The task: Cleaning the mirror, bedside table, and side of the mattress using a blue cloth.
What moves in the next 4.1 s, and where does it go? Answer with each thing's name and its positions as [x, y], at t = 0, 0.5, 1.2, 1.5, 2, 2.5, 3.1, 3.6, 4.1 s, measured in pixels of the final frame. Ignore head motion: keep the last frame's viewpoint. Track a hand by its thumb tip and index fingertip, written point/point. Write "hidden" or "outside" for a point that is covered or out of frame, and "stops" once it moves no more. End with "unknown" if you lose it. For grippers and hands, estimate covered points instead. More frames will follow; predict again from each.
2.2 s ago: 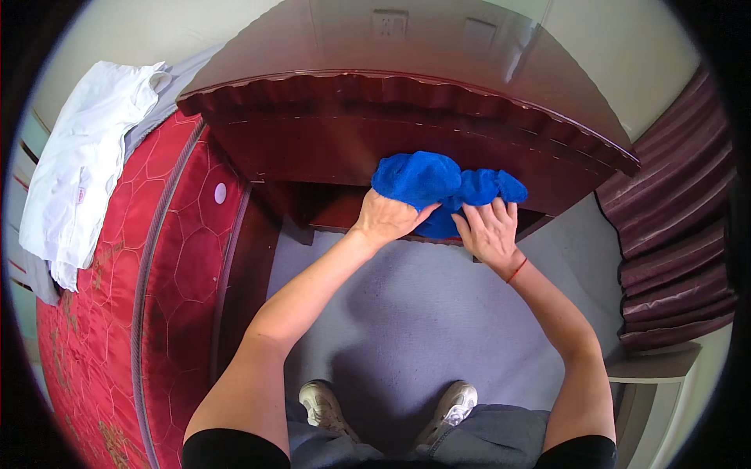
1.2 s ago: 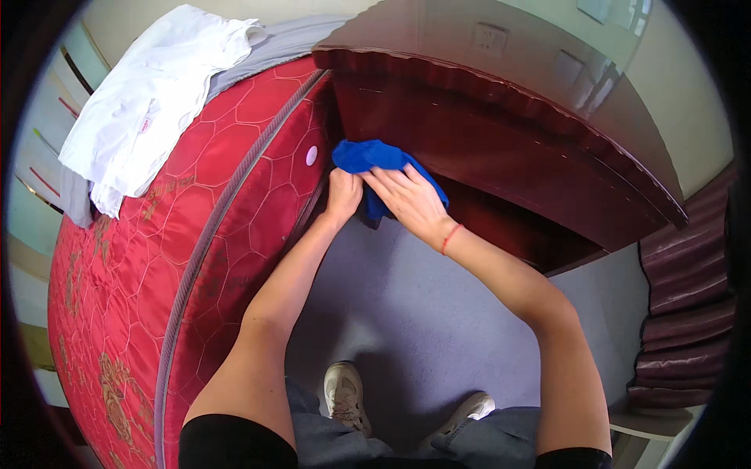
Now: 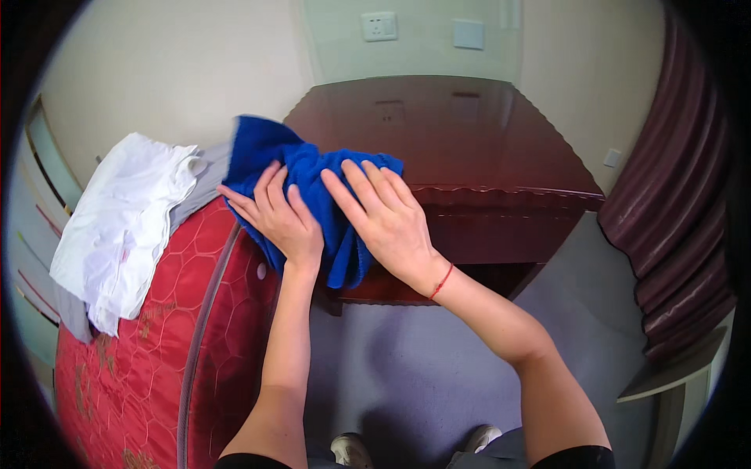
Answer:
blue cloth: [317, 193] [472, 192] [505, 198] [400, 188] [328, 202] [311, 201] [292, 214] [198, 337] [224, 300]
left hand: [291, 183]/[276, 167] [460, 167]/[448, 151] [524, 164]/[497, 131] [390, 165]/[372, 138] [311, 152]/[291, 137] [294, 185]/[281, 164] [233, 186]/[229, 186] [143, 353]/[121, 344] [207, 291]/[193, 282]
right hand: [361, 205]/[339, 169] [511, 211]/[520, 173] [552, 178]/[565, 158] [419, 169]/[437, 142] [328, 153]/[332, 129] [345, 158]/[345, 136] [354, 177]/[346, 164] [178, 263]/[167, 245] [207, 266]/[206, 244]

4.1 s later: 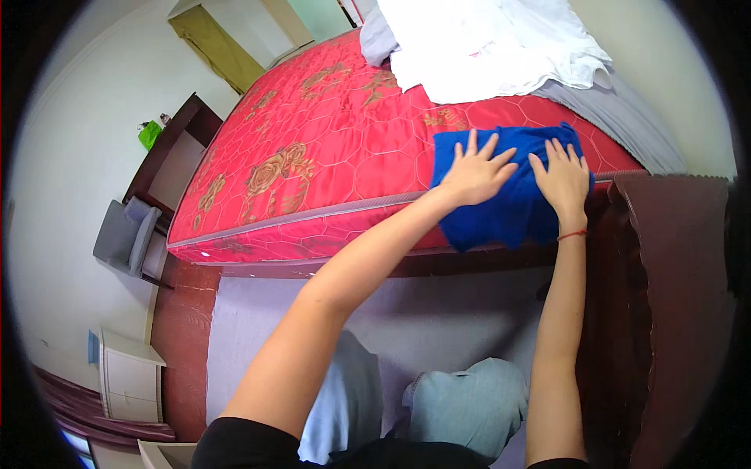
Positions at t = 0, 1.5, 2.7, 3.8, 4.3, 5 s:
blue cloth: [513, 190] [340, 248] [347, 275] [331, 274] [374, 273] [322, 279]
left hand: [512, 170]/[510, 148] [334, 264]/[324, 253] [339, 288]/[333, 278] [325, 283]/[312, 270] [352, 290]/[357, 274] [304, 282]/[296, 274]
right hand: [534, 156]/[552, 142] [376, 262]/[364, 247] [376, 281]/[369, 271] [366, 281]/[358, 273] [401, 286]/[394, 270] [349, 283]/[345, 279]

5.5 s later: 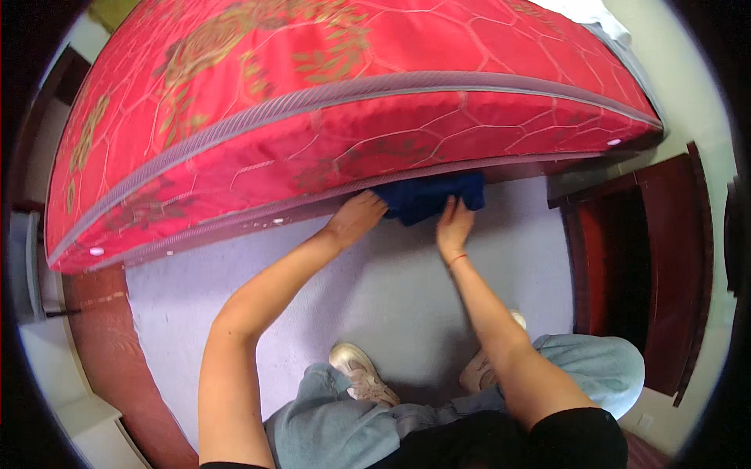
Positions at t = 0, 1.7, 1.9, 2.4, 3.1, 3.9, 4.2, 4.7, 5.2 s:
blue cloth: [425, 195] [510, 180] [461, 188] [363, 199] [538, 172] [431, 186] [362, 207] [292, 220] [314, 208]
left hand: [371, 218]/[382, 207] [478, 196]/[483, 185] [415, 212]/[422, 198] [343, 224]/[341, 213] [504, 187]/[507, 180] [382, 215]/[389, 200] [303, 233]/[309, 216] [269, 246]/[255, 241] [290, 220]/[274, 210]
right hand: [450, 197]/[453, 192] [536, 172]/[532, 164] [475, 179]/[482, 175] [376, 198]/[369, 213] [571, 160]/[564, 142] [453, 176]/[452, 173] [385, 199]/[383, 203] [318, 215]/[326, 214] [360, 217]/[362, 203]

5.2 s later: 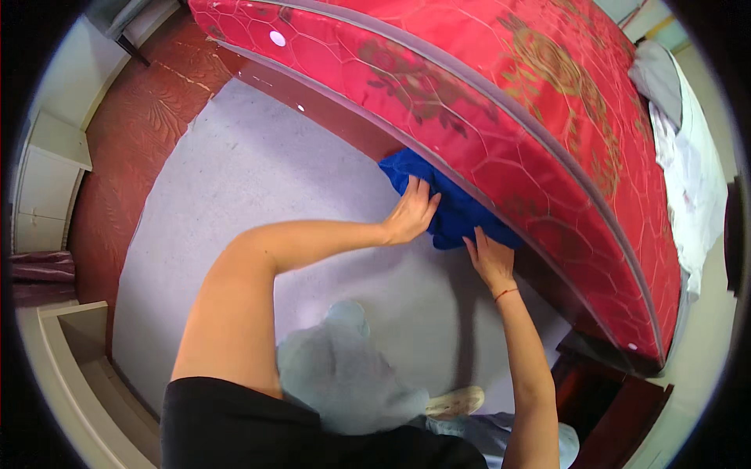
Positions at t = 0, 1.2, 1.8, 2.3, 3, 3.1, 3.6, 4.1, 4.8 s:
blue cloth: [452, 206] [445, 200] [425, 127] [374, 28] [437, 70] [432, 67] [443, 71] [397, 58] [413, 45]
left hand: [437, 197]/[429, 178] [427, 177]/[421, 168] [411, 89]/[397, 82] [344, 8]/outside [397, 23]/outside [399, 21]/outside [415, 23]/outside [471, 26]/outside [458, 80]/[477, 43]
right hand: [468, 242]/[477, 234] [498, 240]/[482, 225] [471, 170]/[465, 148] [419, 88]/[415, 35] [506, 157]/[519, 115] [511, 153]/[517, 113] [506, 171]/[526, 122] [522, 176]/[560, 127] [442, 122]/[472, 47]

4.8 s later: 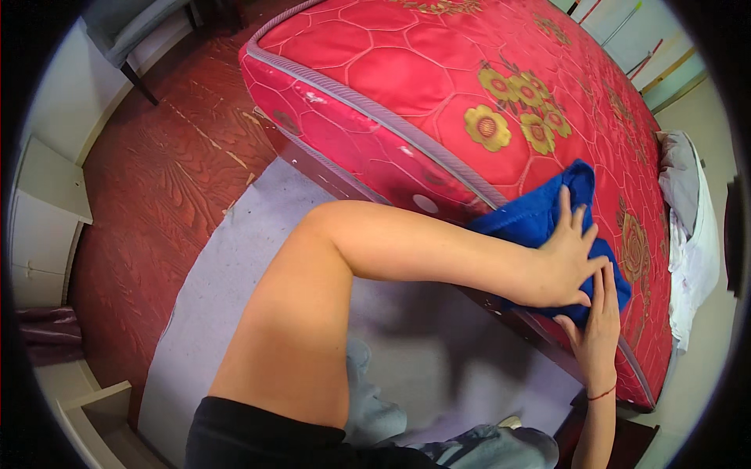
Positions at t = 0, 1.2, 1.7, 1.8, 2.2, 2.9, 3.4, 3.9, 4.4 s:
blue cloth: [546, 229] [333, 150] [421, 249] [407, 243] [314, 160] [369, 215] [441, 267] [342, 187] [358, 218]
left hand: [585, 300]/[600, 252] [356, 146]/[330, 125] [412, 256]/[403, 236] [399, 236]/[388, 223] [295, 137]/[272, 135] [359, 207]/[340, 188] [437, 288]/[431, 258] [322, 156]/[303, 142] [345, 199]/[333, 181]
right hand: [559, 318]/[600, 266] [366, 170]/[347, 137] [452, 277]/[446, 254] [435, 268]/[430, 250] [349, 200]/[340, 182] [411, 261]/[402, 249] [483, 318]/[476, 304] [371, 223]/[362, 205] [398, 262]/[388, 248]

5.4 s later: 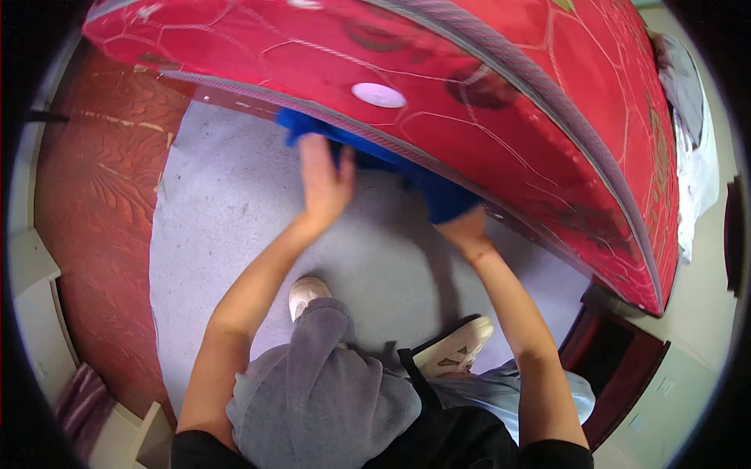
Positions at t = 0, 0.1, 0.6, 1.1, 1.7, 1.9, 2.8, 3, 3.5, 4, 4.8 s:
blue cloth: [381, 158] [344, 147] [418, 188] [472, 208] [345, 155] [409, 186] [383, 130] [287, 103] [252, 80] [389, 38] outside
left hand: [346, 153]/[323, 133] [307, 132]/[272, 115] [390, 203]/[364, 172] [434, 238]/[423, 190] [318, 139]/[274, 113] [394, 197]/[363, 156] [369, 138]/[360, 95] [275, 98]/[229, 58] [242, 84]/[189, 63] [432, 35]/outside outside
right hand: [428, 192]/[414, 170] [387, 179]/[373, 151] [469, 223]/[465, 201] [509, 235]/[505, 211] [395, 193]/[380, 170] [463, 226]/[454, 204] [419, 179]/[408, 161] [320, 135]/[291, 115] [282, 126]/[263, 102] [429, 64]/outside outside

